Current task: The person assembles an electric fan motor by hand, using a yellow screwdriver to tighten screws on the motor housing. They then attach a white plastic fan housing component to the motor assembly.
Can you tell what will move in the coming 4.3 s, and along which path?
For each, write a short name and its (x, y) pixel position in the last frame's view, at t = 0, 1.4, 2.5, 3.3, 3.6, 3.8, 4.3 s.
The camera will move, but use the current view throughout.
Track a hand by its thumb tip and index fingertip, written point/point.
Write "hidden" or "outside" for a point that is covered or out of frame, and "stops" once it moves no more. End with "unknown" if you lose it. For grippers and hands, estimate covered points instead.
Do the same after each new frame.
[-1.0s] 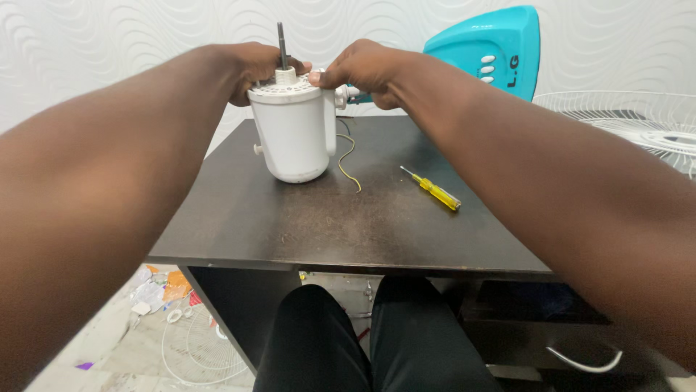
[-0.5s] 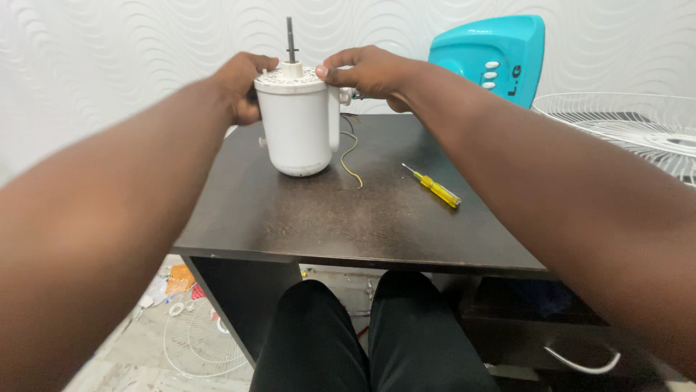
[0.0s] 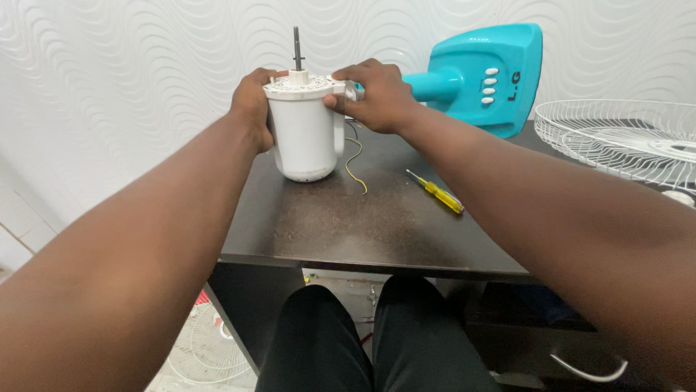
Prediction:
teal fan base with stand: (475, 82) (475, 82) (463, 67) (458, 75) (456, 77) stops
left hand: (276, 71)/(296, 80) (263, 70)/(284, 63) (257, 69)/(277, 59) (258, 72)/(281, 62) (255, 71)/(274, 63) (258, 70)/(276, 65) (261, 68)/(270, 70)
right hand: (326, 105)/(337, 79) (332, 138)/(332, 67) (366, 94)/(360, 74) (365, 86)/(357, 86) (378, 109)/(380, 75) (391, 124)/(396, 90) (403, 139)/(414, 114)

